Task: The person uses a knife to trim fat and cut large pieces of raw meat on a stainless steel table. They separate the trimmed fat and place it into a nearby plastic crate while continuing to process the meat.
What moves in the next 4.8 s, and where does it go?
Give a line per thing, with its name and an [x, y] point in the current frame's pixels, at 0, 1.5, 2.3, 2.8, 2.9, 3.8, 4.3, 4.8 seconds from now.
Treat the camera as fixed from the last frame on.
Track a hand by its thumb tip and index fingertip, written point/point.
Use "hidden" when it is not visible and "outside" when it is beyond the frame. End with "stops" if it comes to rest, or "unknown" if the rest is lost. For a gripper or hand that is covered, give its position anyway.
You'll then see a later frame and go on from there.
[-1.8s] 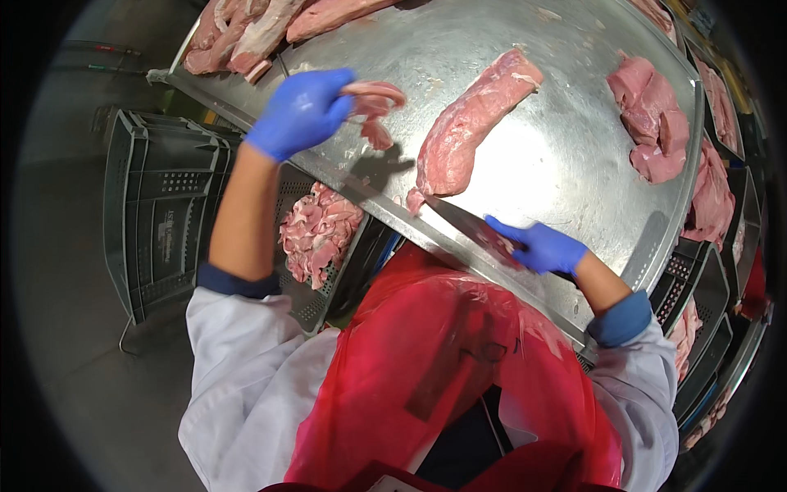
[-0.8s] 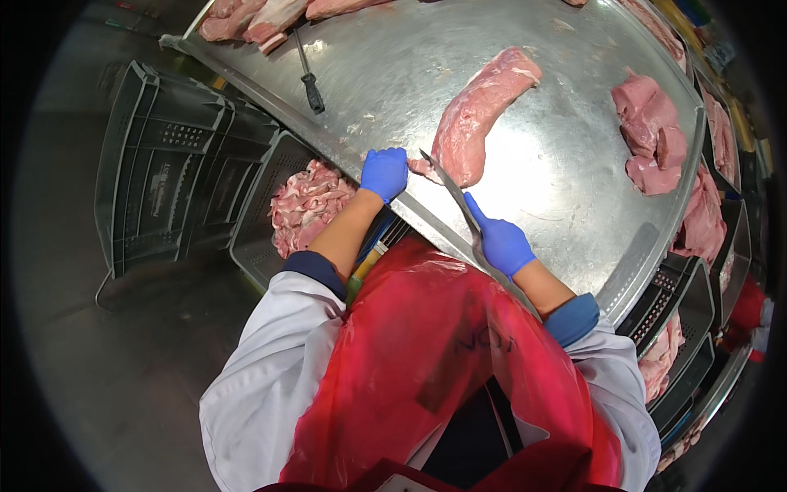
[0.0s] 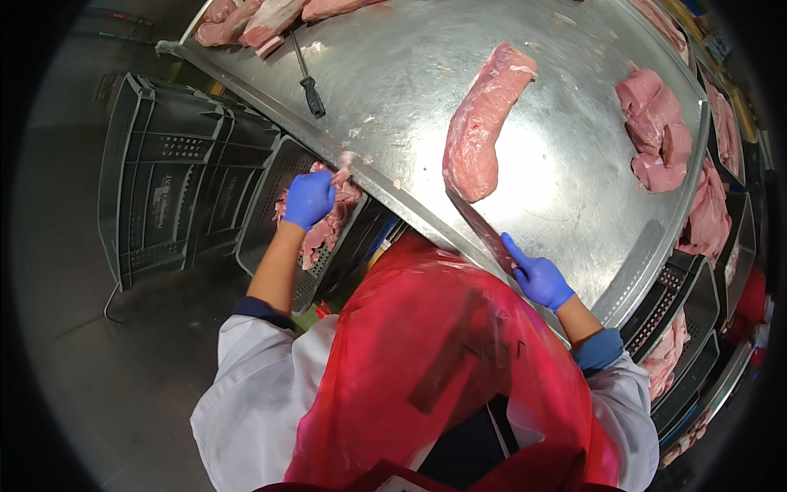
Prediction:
large black-handled knife: [494, 244] [471, 162] [493, 215] [563, 229] [566, 232] [597, 261] [612, 245] [577, 221]
pork loin with rounded end: [480, 121] [480, 121] [480, 121] [480, 121] [481, 143] [550, 171] [539, 152] [530, 145]
left hand: [332, 188]/[327, 183] [453, 152]/[448, 158] [430, 149]/[428, 147] [365, 173]/[351, 151] [448, 157]/[417, 122] [520, 147]/[538, 122] [577, 189]/[575, 188] [587, 177]/[585, 175]
right hand: [517, 267]/[509, 229] [484, 180]/[479, 143] [511, 226]/[480, 194] [555, 240]/[562, 197] [560, 247]/[572, 206] [583, 275]/[611, 256] [598, 251]/[627, 242] [572, 233]/[590, 203]

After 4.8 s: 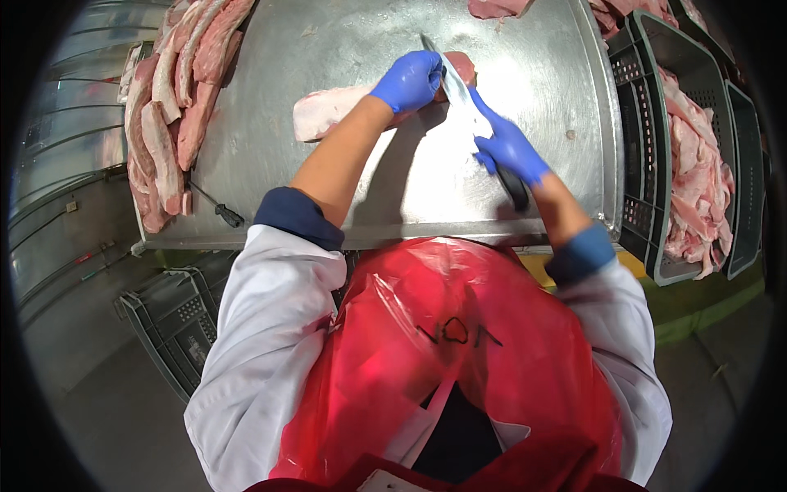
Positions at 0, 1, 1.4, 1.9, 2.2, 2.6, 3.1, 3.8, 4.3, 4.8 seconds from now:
large black-handled knife: [470, 117] [449, 139] [430, 148] [432, 82] [411, 82] [384, 96] [405, 119] [333, 132] [290, 145] [398, 149]
wide strip of fat: hidden [407, 65] [392, 67] [317, 110] [338, 105] [346, 100] [333, 107] [289, 111] [243, 106] outside
left hand: [436, 73]/[435, 72] [415, 35]/[412, 41] [396, 23]/[397, 29] [287, 104]/[279, 107] [359, 120]/[351, 125] [381, 76]/[392, 74] [356, 52]/[368, 52] [301, 36]/[316, 36] [256, 22]/[257, 28] unknown
right hand: [474, 133]/[467, 89] [450, 139]/[440, 99] [429, 145]/[419, 103] [434, 90]/[430, 54] [413, 88]/[402, 48] [403, 136]/[402, 122] [426, 154]/[423, 128] [330, 135]/[336, 126] [291, 163]/[287, 150] [412, 177]/[401, 124]

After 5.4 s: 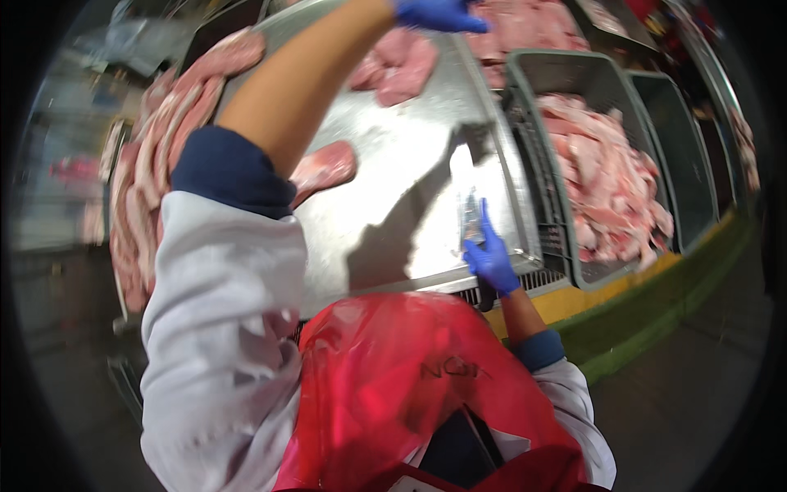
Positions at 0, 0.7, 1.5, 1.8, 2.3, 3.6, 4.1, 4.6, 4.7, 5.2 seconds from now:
large black-handled knife: [470, 221] [341, 145] [333, 174] [340, 204] [395, 171] [311, 204] [300, 190] [314, 235] [300, 208] [302, 244]
pork loin with rounded end: [301, 178] [302, 208] [305, 207] [303, 206] [296, 195] [289, 212] stops
long narrow strip of fat: hidden hidden hidden hidden hidden hidden [288, 177] [282, 198] [269, 220] [271, 227]
left hand: [468, 28]/[457, 9] [292, 229]/[282, 221] [293, 219]/[295, 202] [293, 218]/[295, 203] [322, 169]/[314, 166] [289, 163]/[287, 171] [287, 162]/[288, 168] [276, 168]/[279, 171] [289, 164]/[292, 168] [291, 162]/[290, 171]
right hand: [465, 240]/[480, 199] [348, 157]/[338, 126] [339, 203]/[341, 167] [347, 234]/[348, 196] [397, 203]/[408, 162] [315, 210]/[308, 174] [301, 204]/[299, 174] [313, 241]/[306, 205] [314, 229]/[311, 209] [311, 258]/[295, 226]

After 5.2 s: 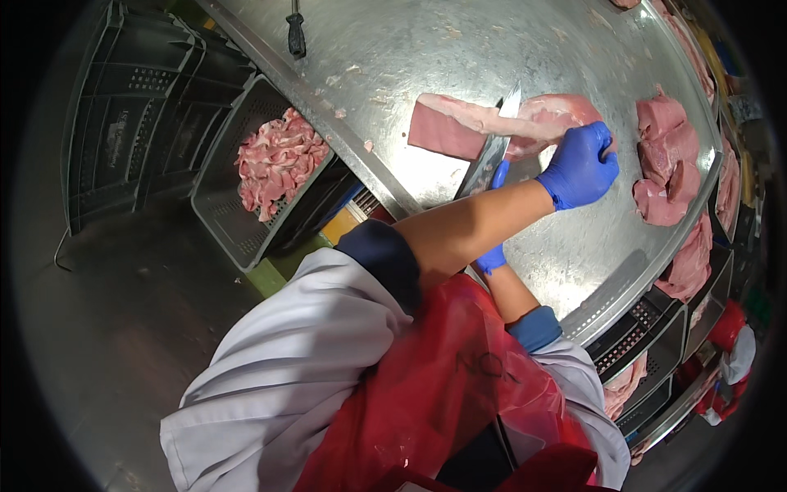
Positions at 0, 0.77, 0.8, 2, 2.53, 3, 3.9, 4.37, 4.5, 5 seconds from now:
large black-handled knife: [488, 162] [459, 107] [442, 122] [578, 127] [551, 160] [592, 204] [515, 160] [514, 158] [508, 154] [435, 197]
pork loin with rounded end: [504, 128] [504, 128] [504, 128] [513, 114] [506, 118] [505, 131] [490, 134] stops
long narrow strip of fat: [504, 122] [525, 102] [524, 100] hidden hidden hidden hidden hidden hidden hidden
thin strip of fatty meat: hidden hidden hidden hidden hidden hidden [514, 102] [524, 123] [525, 122] [507, 82]
left hand: [609, 154]/[598, 153] [677, 180]/[671, 173] [682, 180]/[675, 174] [471, 134]/[470, 103] [474, 145]/[475, 119] [534, 121]/[514, 104] [539, 91]/[529, 93] [578, 122]/[563, 119] [580, 120]/[567, 120] [553, 8]/[563, 21]
right hand: [474, 180]/[509, 148] [445, 135]/[470, 107] [435, 152]/[461, 119] [576, 147]/[589, 117] [547, 175]/[567, 140] [576, 227]/[606, 193] [522, 162]/[539, 122] [515, 171]/[529, 137] [505, 173]/[518, 141] [439, 215]/[441, 163]

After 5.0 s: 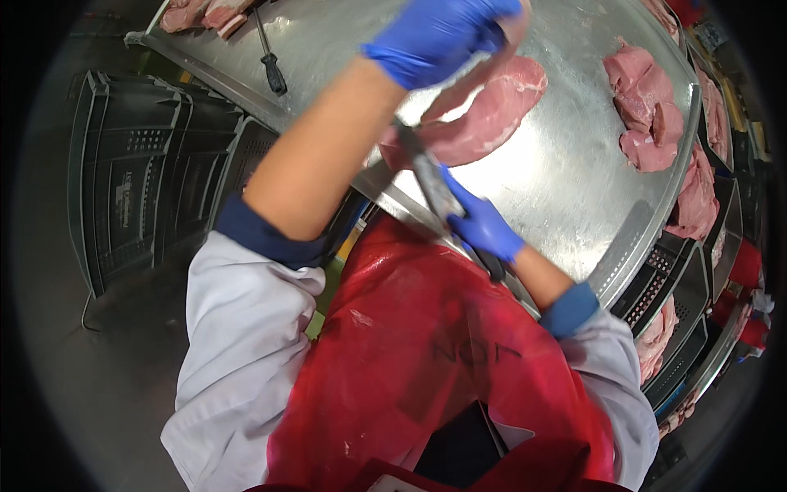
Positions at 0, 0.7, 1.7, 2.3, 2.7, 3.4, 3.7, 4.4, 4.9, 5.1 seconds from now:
large black-handled knife: [437, 194] [535, 112] [509, 240] [478, 182] [502, 119] [526, 253] [524, 351] [535, 352] [572, 348] [579, 345]
pork loin with rounded end: [477, 127] [470, 126] [469, 112] [497, 97] stops
squared pork loin half: hidden hidden hidden hidden hidden [393, 62] [384, 49] [441, 99] [626, 153] [658, 135]
left hand: [497, 2]/[509, 11] [413, 162]/[405, 140] [451, 112]/[441, 111] [462, 91]/[451, 96] [320, 131]/[310, 126] [395, 78]/[389, 50] [383, 66]/[387, 35] [439, 91]/[452, 88] [637, 166]/[627, 135] [662, 143]/[657, 107]
right hand: [443, 210]/[436, 162] [530, 126]/[552, 96] [513, 255]/[528, 215] [483, 190]/[477, 149] [501, 129]/[507, 87] [523, 276]/[539, 241] [507, 359]/[542, 354] [509, 366]/[545, 359] [545, 370]/[576, 358] [557, 365]/[587, 352]

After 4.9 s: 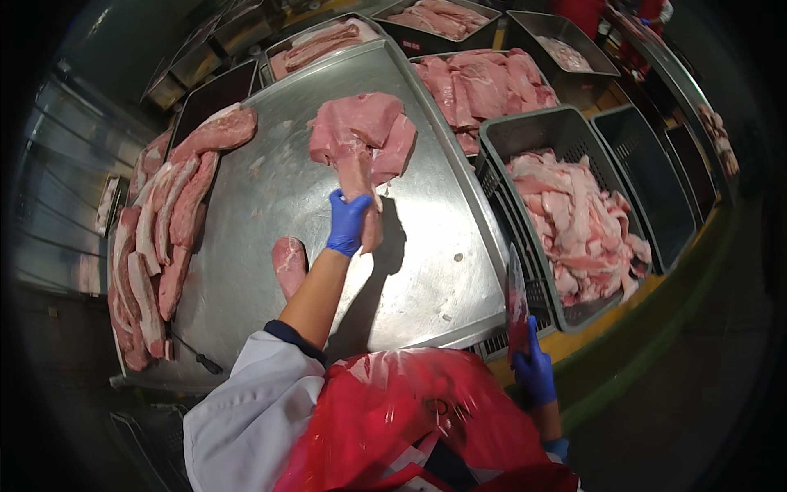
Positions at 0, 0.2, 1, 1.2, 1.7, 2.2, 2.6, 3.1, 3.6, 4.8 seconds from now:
large black-handled knife: [518, 320] [521, 310] [477, 272] [494, 269] [428, 259] [434, 257] [423, 255] [413, 254] [418, 253] [436, 248]
pork loin with rounded end: [290, 266] [290, 266] [294, 258] [307, 160] [325, 136] stops
squared pork loin half: [359, 197] [368, 145] [353, 117] stops
long untrimmed pork loin: [192, 197] [192, 197] [192, 197] [192, 197] [192, 197] [194, 198] [217, 197] [240, 228] [274, 225] [321, 298]
left hand: [368, 194]/[351, 185] [374, 144]/[346, 135] [294, 246]/[276, 239] [315, 149]/[290, 138] [233, 206]/[213, 195] [203, 224]/[183, 213] [237, 221]/[216, 220] [304, 258]/[300, 248] [263, 238]/[279, 203] [339, 303]/[333, 292]
right hand: [519, 356]/[532, 319] [526, 342]/[533, 304] [496, 303]/[493, 268] [508, 299]/[504, 262] [438, 285]/[433, 248] [436, 277]/[441, 242] [424, 275]/[433, 239] [413, 274]/[423, 238] [418, 272]/[428, 238] [429, 259]/[439, 241]

